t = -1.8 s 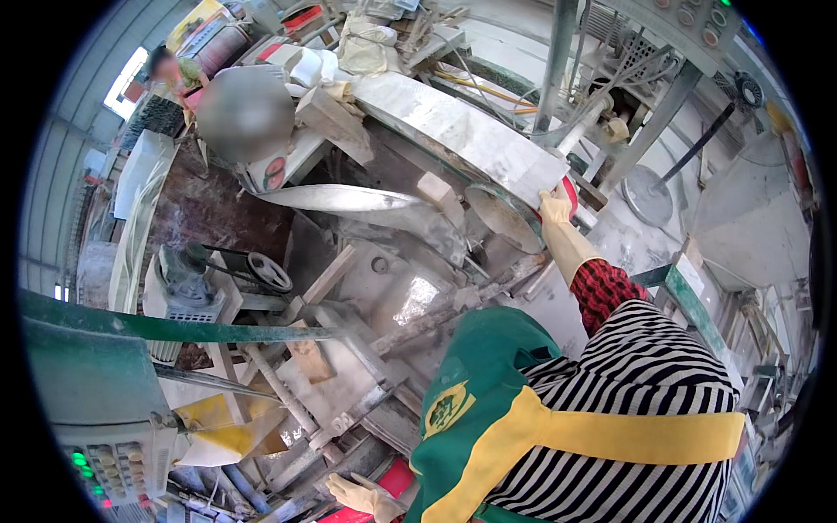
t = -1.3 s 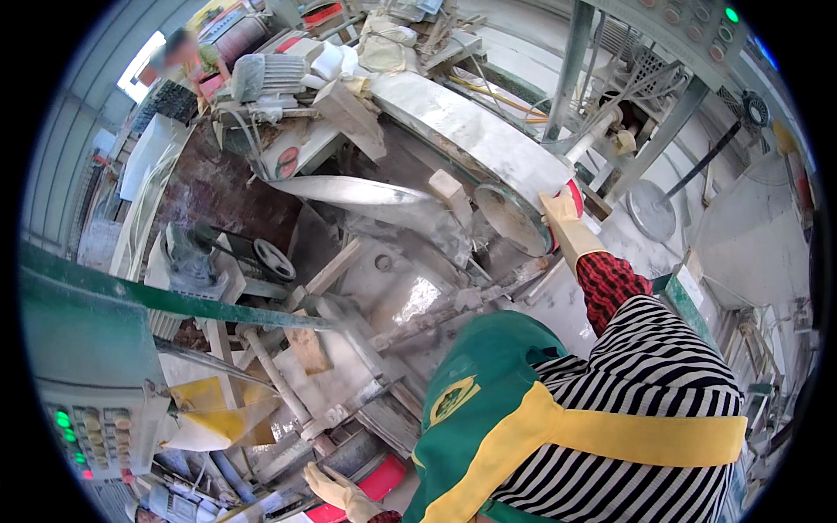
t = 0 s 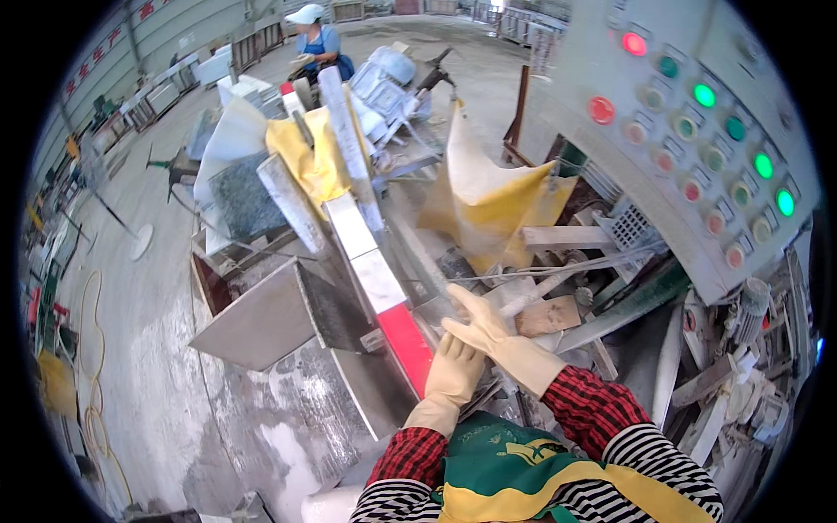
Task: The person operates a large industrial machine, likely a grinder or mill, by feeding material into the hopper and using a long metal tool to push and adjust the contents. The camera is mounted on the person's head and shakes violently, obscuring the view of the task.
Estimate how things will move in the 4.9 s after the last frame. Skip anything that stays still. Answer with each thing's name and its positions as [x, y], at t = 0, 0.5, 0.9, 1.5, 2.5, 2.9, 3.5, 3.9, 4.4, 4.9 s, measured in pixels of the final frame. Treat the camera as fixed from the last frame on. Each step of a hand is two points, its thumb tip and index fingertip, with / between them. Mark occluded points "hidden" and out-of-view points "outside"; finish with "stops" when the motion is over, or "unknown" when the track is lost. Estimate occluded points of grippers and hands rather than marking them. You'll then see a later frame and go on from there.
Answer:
white rectangular marble tile: [378, 280] [378, 277] [387, 300] [566, 372] outside outside outside stops
left hand: [482, 360]/[485, 339] [488, 368]/[486, 345] [492, 370]/[490, 348] [486, 384]/[491, 362] [454, 324]/[457, 315] [458, 328]/[460, 317] [438, 325]/[436, 309] [442, 332]/[439, 316] [451, 340]/[447, 323] [452, 349]/[450, 330]
right hand: [449, 324]/[456, 288] [383, 312]/[396, 280] [396, 336]/[404, 295] [573, 378]/[570, 367] outside outside [625, 520]/outside [621, 519]/[640, 522] stops

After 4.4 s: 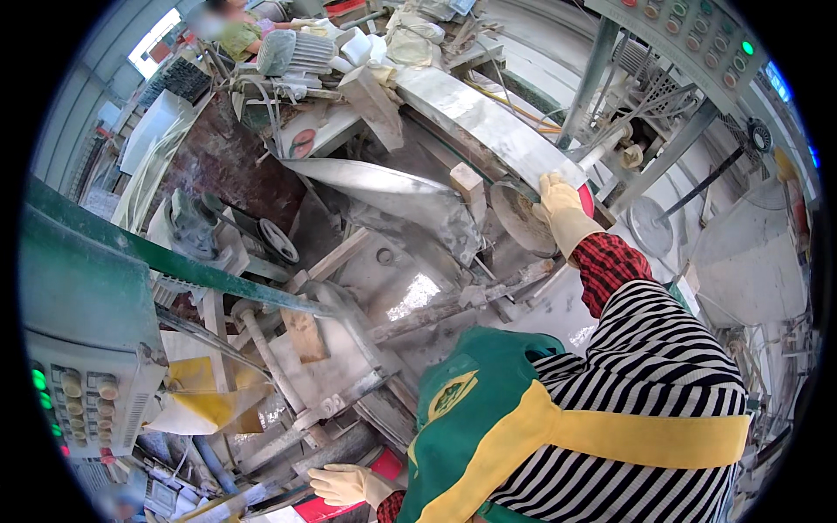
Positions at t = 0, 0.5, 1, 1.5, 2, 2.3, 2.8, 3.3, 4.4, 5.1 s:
white rectangular marble tile: [564, 179] [562, 178] [560, 174] [559, 173] [557, 171] [543, 169] hidden hidden [540, 168] [540, 168]
white rectangular marble tile: hidden hidden hidden hidden hidden [301, 521] [301, 521] outside [369, 284] [565, 188]
left hand: [323, 469]/[310, 473] [331, 466]/[314, 473] [338, 463]/[317, 470] [345, 460]/[321, 470] [353, 455]/[327, 465] [361, 453]/[337, 459] [334, 469]/[310, 468] [315, 466]/[298, 471] [341, 465]/[318, 465] [321, 457]/[303, 451]
right hand: [539, 206]/[546, 177] [536, 205]/[544, 173] [533, 203]/[542, 170] [530, 202]/[540, 169] [534, 196]/[539, 168] [520, 194]/[532, 169] [366, 346]/[341, 332] [320, 511]/[291, 503] [393, 290]/[389, 276] [561, 204]/[570, 190]

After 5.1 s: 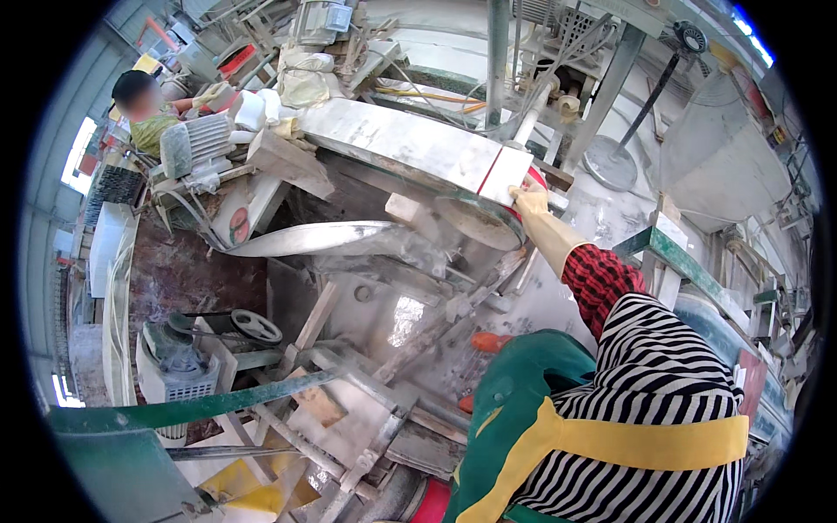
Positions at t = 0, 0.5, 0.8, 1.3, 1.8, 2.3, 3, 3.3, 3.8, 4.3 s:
white rectangular marble tile: [505, 175] [489, 177] [484, 197] stops
left hand: [376, 510]/[359, 510] [380, 508]/[363, 510] [379, 518]/[362, 522] [378, 521]/outside [382, 502]/[367, 510] [400, 490]/[379, 494] [379, 504]/[358, 504] [387, 505]/[369, 505] [394, 503]/[375, 509] [398, 497]/[375, 504]
right hand: [508, 189]/[512, 171] [500, 188]/[515, 177] [534, 211]/[543, 195] [576, 336]/[573, 324] [538, 317]/[533, 303] [547, 299]/[542, 286] [539, 335]/[530, 321] stops

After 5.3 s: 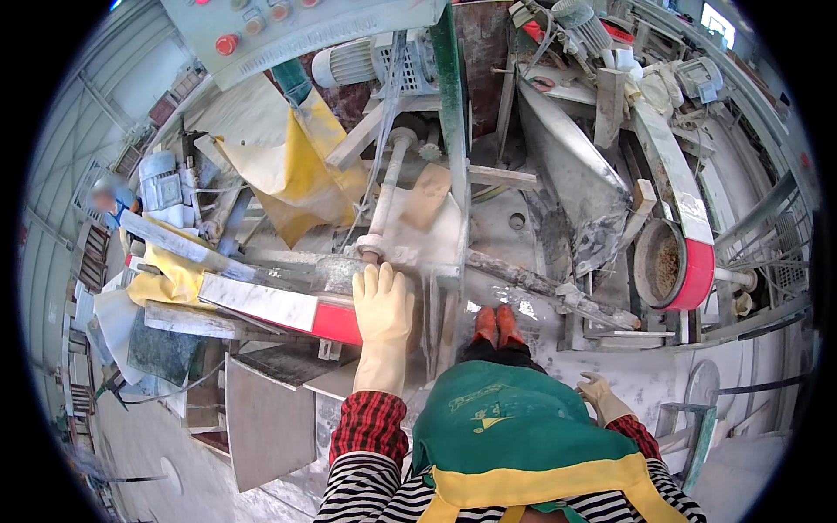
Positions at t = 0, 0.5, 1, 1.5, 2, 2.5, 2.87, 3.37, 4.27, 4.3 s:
white rectangular marble tile: [296, 311] [296, 311] [296, 311] [296, 311] [307, 309] [296, 315] [282, 325] [327, 292] [407, 289] [413, 291]
left hand: [410, 297]/[400, 275] [417, 301]/[408, 280] [424, 305]/[417, 287] [431, 310]/[424, 298] [352, 293]/[325, 273] [335, 303]/[326, 299] [324, 292]/[326, 269] [375, 299]/[381, 287] [287, 303]/[292, 278] [287, 302]/[292, 276]
right hand: [577, 385]/[579, 373] [575, 384]/[578, 372] [575, 383]/[578, 371] [573, 384]/[577, 371] [569, 384]/[572, 371] [562, 374]/[565, 360] [484, 283]/[488, 265] [374, 296]/[368, 275] [433, 263]/[427, 262] [433, 263]/[426, 265]

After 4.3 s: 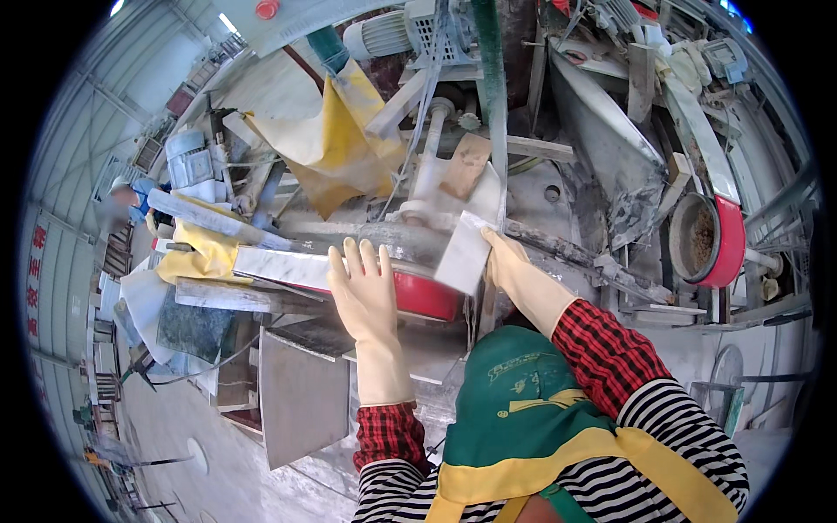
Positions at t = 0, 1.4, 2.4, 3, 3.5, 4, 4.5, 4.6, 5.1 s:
white rectangular marble tile: [466, 252] [544, 223] [713, 194] [725, 188] stops
white rectangular marble tile: hidden hidden hidden [357, 280] [357, 280] [357, 280] [361, 282] [363, 279] [511, 203]
left hand: [333, 268]/[336, 242] [345, 249]/[353, 237] [340, 278]/[350, 259] [447, 166]/[455, 159] [462, 172]/[464, 154] [401, 223]/[368, 216] [401, 285]/[360, 259] [400, 289]/[358, 259] [478, 245]/[459, 195]
right hand: [479, 228]/[471, 230] [543, 196]/[528, 202] [721, 203]/[725, 205] [591, 193]/[584, 200] [473, 293]/[477, 299] [481, 287]/[482, 306] [491, 271]/[483, 276] [481, 272]/[473, 275] [511, 203]/[508, 195]

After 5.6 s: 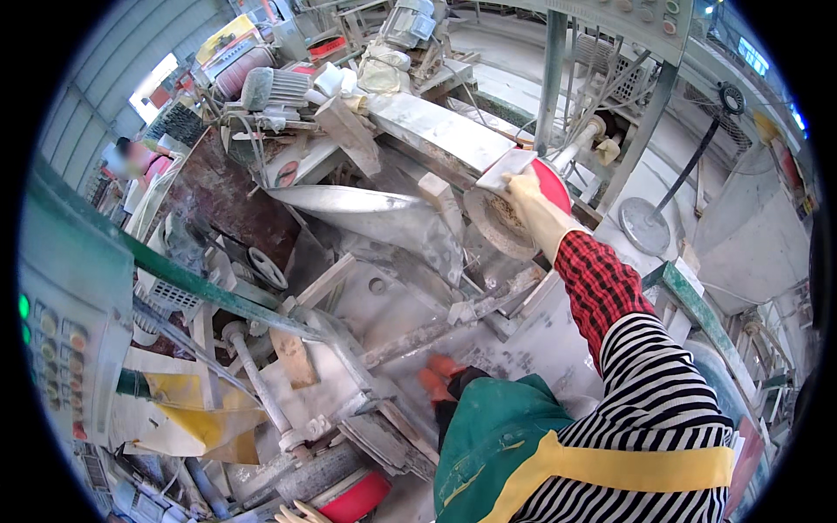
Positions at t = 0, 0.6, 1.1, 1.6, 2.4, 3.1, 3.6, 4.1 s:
white rectangular marble tile: hidden hidden outside outside [290, 416] [521, 175] stops
left hand: [296, 502]/[282, 506] [299, 506]/[284, 509] [297, 498]/[273, 508] [295, 503]/[275, 510] [343, 442]/[292, 420] [291, 498]/[277, 499] [293, 496]/[283, 498] [306, 491]/[290, 493]
right hand: [499, 178]/[505, 161] [519, 167]/[525, 161] [521, 246]/[520, 237] [535, 316]/[530, 310] [306, 427]/[298, 402] [517, 184]/[531, 171] [516, 204]/[516, 193] [542, 356]/[540, 345]

